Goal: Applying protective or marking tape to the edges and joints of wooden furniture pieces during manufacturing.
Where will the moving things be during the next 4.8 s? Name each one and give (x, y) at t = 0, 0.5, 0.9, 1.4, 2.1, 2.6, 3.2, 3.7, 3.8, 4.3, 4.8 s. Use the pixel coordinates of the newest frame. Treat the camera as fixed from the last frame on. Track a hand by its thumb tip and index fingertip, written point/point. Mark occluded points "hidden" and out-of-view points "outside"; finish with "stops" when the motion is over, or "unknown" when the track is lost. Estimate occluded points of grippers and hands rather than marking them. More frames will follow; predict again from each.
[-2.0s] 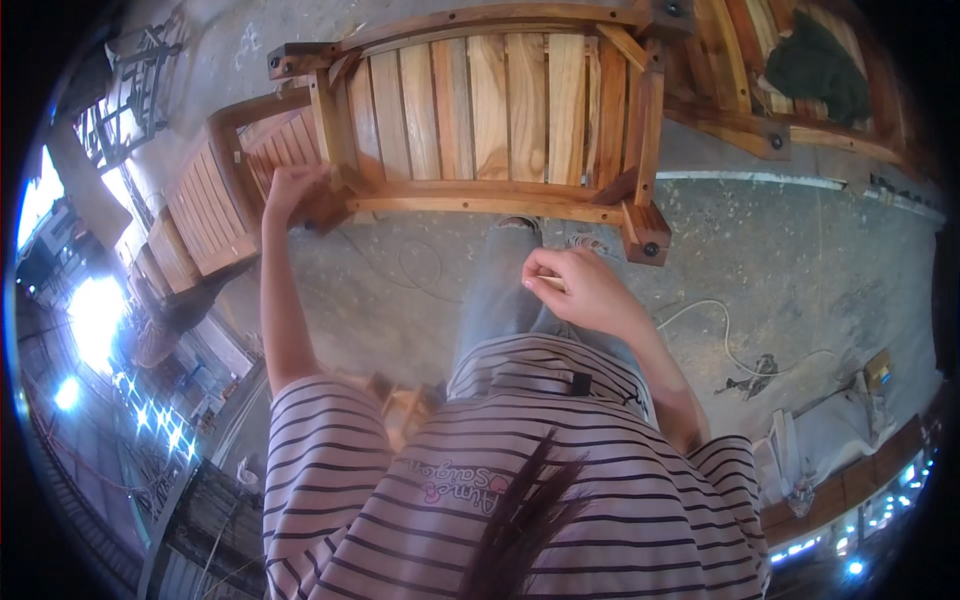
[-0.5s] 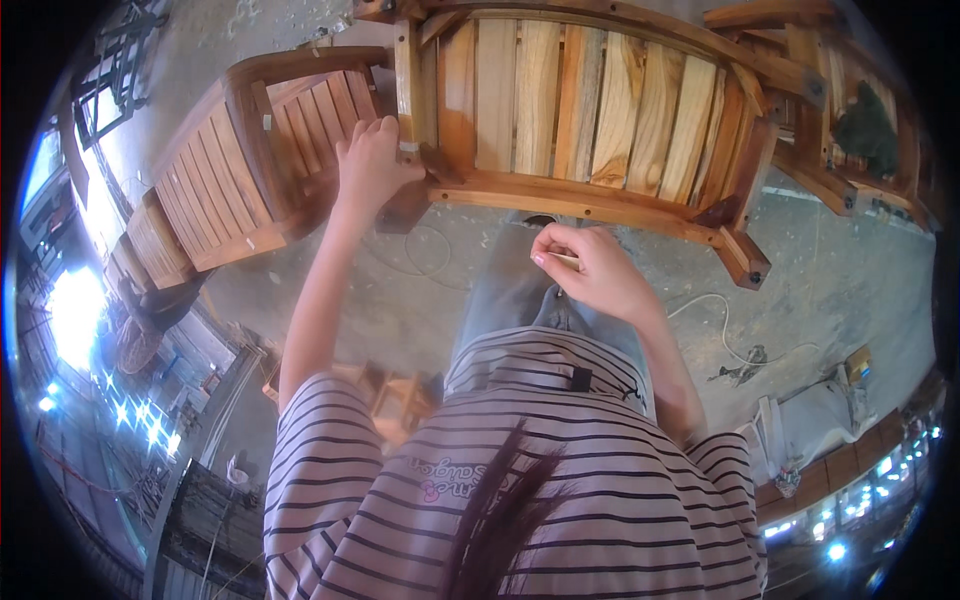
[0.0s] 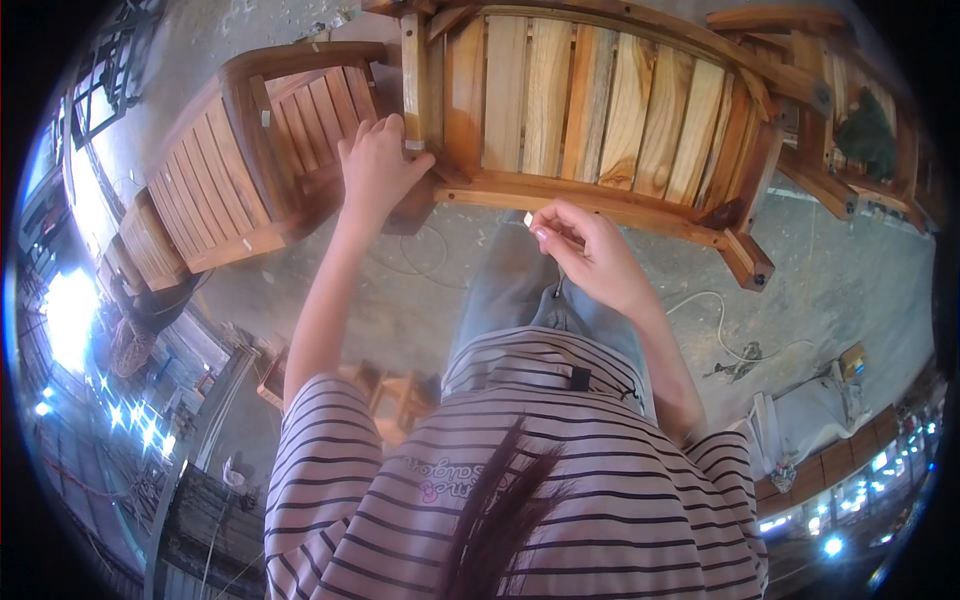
roll of masking tape: (543, 228) (528, 217) (504, 219) (514, 182) (529, 177) (581, 226) (587, 274) (620, 268) (624, 265) (650, 261) (661, 270)
left hand: (421, 158)/(400, 143) (533, 238)/(528, 204) (498, 239)/(496, 223) (485, 212)/(475, 192) (505, 192)/(503, 173) (547, 219)/(544, 205) (564, 252)/(572, 232) (582, 266)/(590, 249) (580, 258)/(589, 244) (621, 258)/(623, 243) (635, 271)/(643, 249)
right hand: (538, 234)/(536, 233) (533, 238)/(523, 190) (518, 252)/(509, 202) (529, 208)/(526, 199) (533, 201)/(534, 190) (565, 217)/(566, 207) (579, 256)/(577, 257) (600, 261)/(599, 256) (600, 259)/(603, 252) (640, 257)/(644, 248) (652, 265)/(650, 259)

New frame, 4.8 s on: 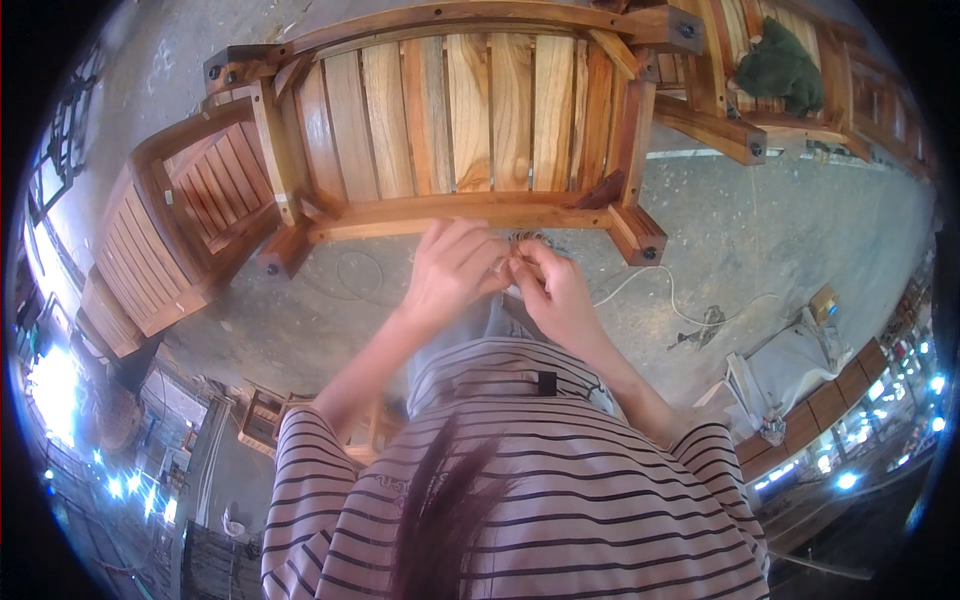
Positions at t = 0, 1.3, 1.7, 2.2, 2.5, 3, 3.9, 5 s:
slatted wooden side table with lower shelf: (450, 120) (450, 120) (450, 120) (446, 120) (444, 121) (443, 122) (468, 194) (437, 84)
roll of masking tape: (526, 265) (475, 308) (463, 234) (462, 240) (463, 221) (670, 189) hidden hidden
left hand: (501, 272)/(499, 250) (397, 253)/(393, 243) (242, 72)/(233, 76) (255, 61)/(231, 52) (254, 56)/(236, 48) (252, 57)/(237, 51) (304, 146)/(323, 144) (256, 147)/(278, 134)
right hand: (515, 263)/(514, 257) (456, 310)/(458, 309) (458, 226)/(462, 225) (453, 234)/(461, 233) (459, 217)/(463, 218) (670, 172)/(670, 166) (678, 253)/(678, 240) (627, 74)/(624, 69)

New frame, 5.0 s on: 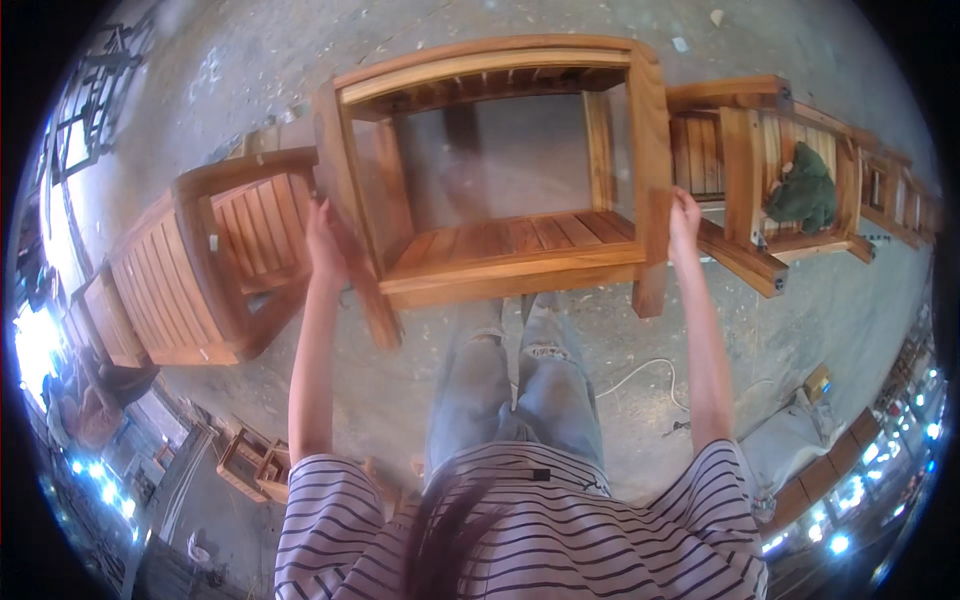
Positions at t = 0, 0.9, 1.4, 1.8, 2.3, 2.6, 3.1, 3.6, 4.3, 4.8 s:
roll of masking tape: hidden (595, 341) (590, 356) (567, 359) (581, 363) (586, 361) (588, 360) (582, 392) (584, 371) (579, 378)
left hand: (311, 205)/(333, 195) (551, 348)/(544, 314) (585, 376)/(584, 366) (552, 369)/(546, 361) (554, 366)/(550, 355) (563, 368)/(555, 359) (572, 368)/(563, 358) (568, 386)/(562, 372) (556, 382)/(550, 366) (552, 379)/(546, 366)
right hand: (671, 192)/(668, 186) (598, 363)/(602, 326) (594, 374)/(592, 343) (574, 360)/(571, 357) (568, 361)/(567, 352) (571, 359)/(570, 351) (574, 357)/(570, 355) (570, 374)/(568, 374) (573, 372)/(575, 366) (567, 372)/(569, 366)

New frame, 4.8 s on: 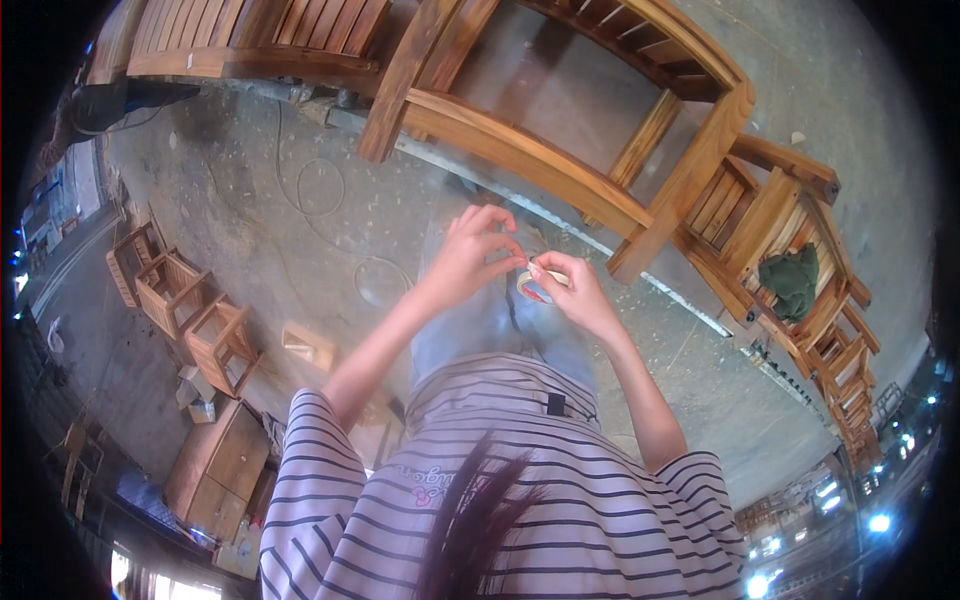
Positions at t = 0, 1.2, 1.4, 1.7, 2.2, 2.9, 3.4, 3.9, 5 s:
slatted wooden side table with lower shelf: (561, 105) (551, 88) (547, 71) (558, 78) (529, 53) (585, 97) (618, 130) stops
roll of masking tape: (540, 285) (550, 197) (538, 90) (486, 57) (541, 84) (654, 162) (730, 247) (617, 401) (500, 408)
left hand: (516, 269)/(517, 253) (442, 118)/(442, 137) (446, 122)/(441, 138) (438, 199)/(431, 192) (343, 191)/(361, 210) (305, 96)/(380, 105) (376, 256)/(376, 267) (588, 439)/(612, 407) (466, 427)/(472, 415)
right hand: (531, 272)/(532, 272) (554, 185)/(549, 188) (535, 66)/(530, 71) (499, 24)/(495, 27) (518, 40)/(502, 36) (706, 153)/(688, 135) (761, 233)/(751, 224) (599, 420)/(623, 382) (488, 412)/(491, 402)

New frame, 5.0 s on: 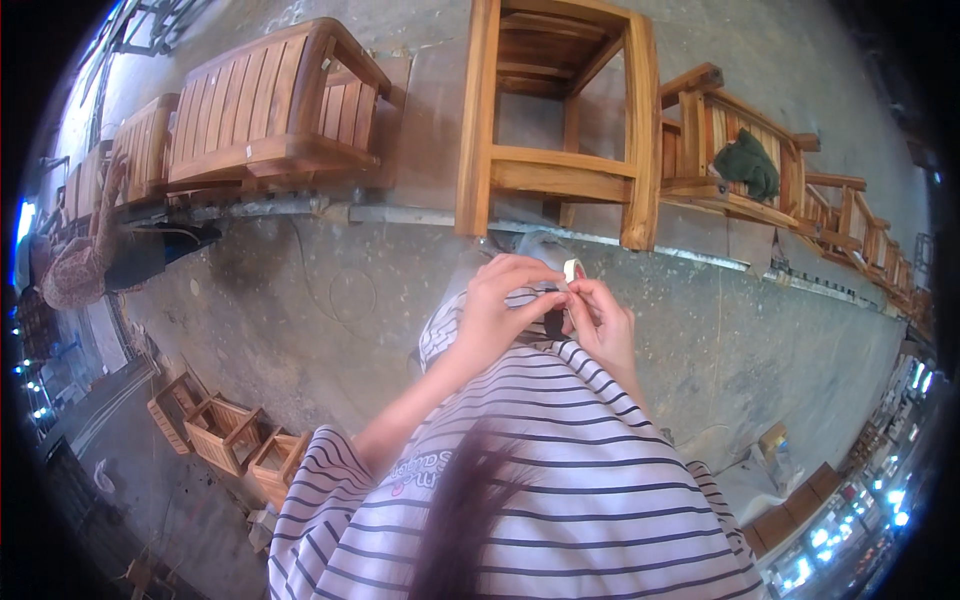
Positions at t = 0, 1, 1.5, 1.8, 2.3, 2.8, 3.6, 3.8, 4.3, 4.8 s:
slatted wooden side table with lower shelf: (558, 117) (558, 117) (558, 117) (558, 117) (558, 117) (558, 117) (558, 117) (558, 117) (562, 100) (499, 88)
roll of masking tape: (573, 277) (646, 236) (660, 234) (660, 237) (654, 231) (677, 236) (689, 230) (694, 210) (616, 130) (542, 74)
left hand: (556, 298)/(555, 280) (623, 229)/(633, 214) (637, 229)/(651, 203) (629, 227)/(638, 213) (618, 219)/(617, 213) (561, 90)/(556, 91) outside outside (446, 106)/(476, 130) (549, 63)/(549, 88)
right hand: (567, 298)/(566, 287) (634, 233)/(632, 233) (642, 224)/(635, 218) (641, 233)/(633, 229) (637, 229)/(630, 227) (660, 233)/(655, 232) (684, 223)/(678, 228) (698, 203)/(694, 208) (508, 69)/(506, 74) (571, 54)/(560, 56)

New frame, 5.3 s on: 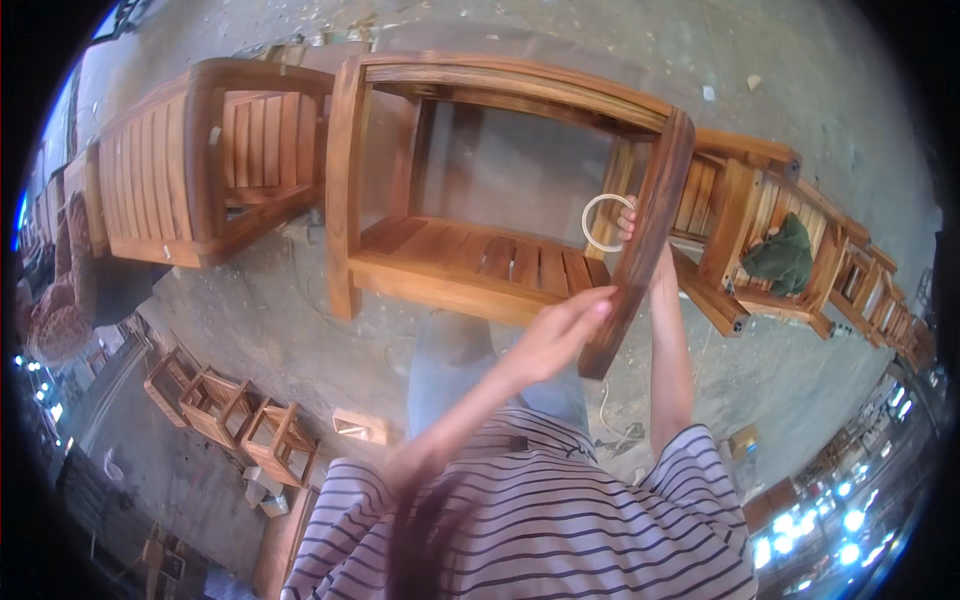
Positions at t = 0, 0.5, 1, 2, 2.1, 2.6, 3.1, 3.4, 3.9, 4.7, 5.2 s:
roll of masking tape: (607, 223) (678, 234) (592, 352) (541, 397) (526, 406) (508, 432) (531, 419) (525, 425) (526, 411) (518, 371) (528, 350)
left hand: (603, 305)/(606, 290) (448, 368)/(432, 360) (580, 369)/(586, 349) (530, 407)/(529, 401) (519, 417)/(517, 408) (499, 428)/(489, 420) (452, 378)/(453, 369) (410, 272)/(405, 269) (412, 254)/(419, 267) (514, 378)/(510, 362) (514, 371)/(512, 361)
right hand: (641, 209)/(629, 202) (677, 238)/(673, 232) (586, 371)/(591, 345) (542, 403)/(540, 398) (530, 409)/(528, 404) (503, 418)/(503, 413) (516, 422)/(522, 417) (512, 429)/(517, 424) (523, 414)/(525, 412) (521, 382)/(517, 346) (530, 361)/(528, 352)

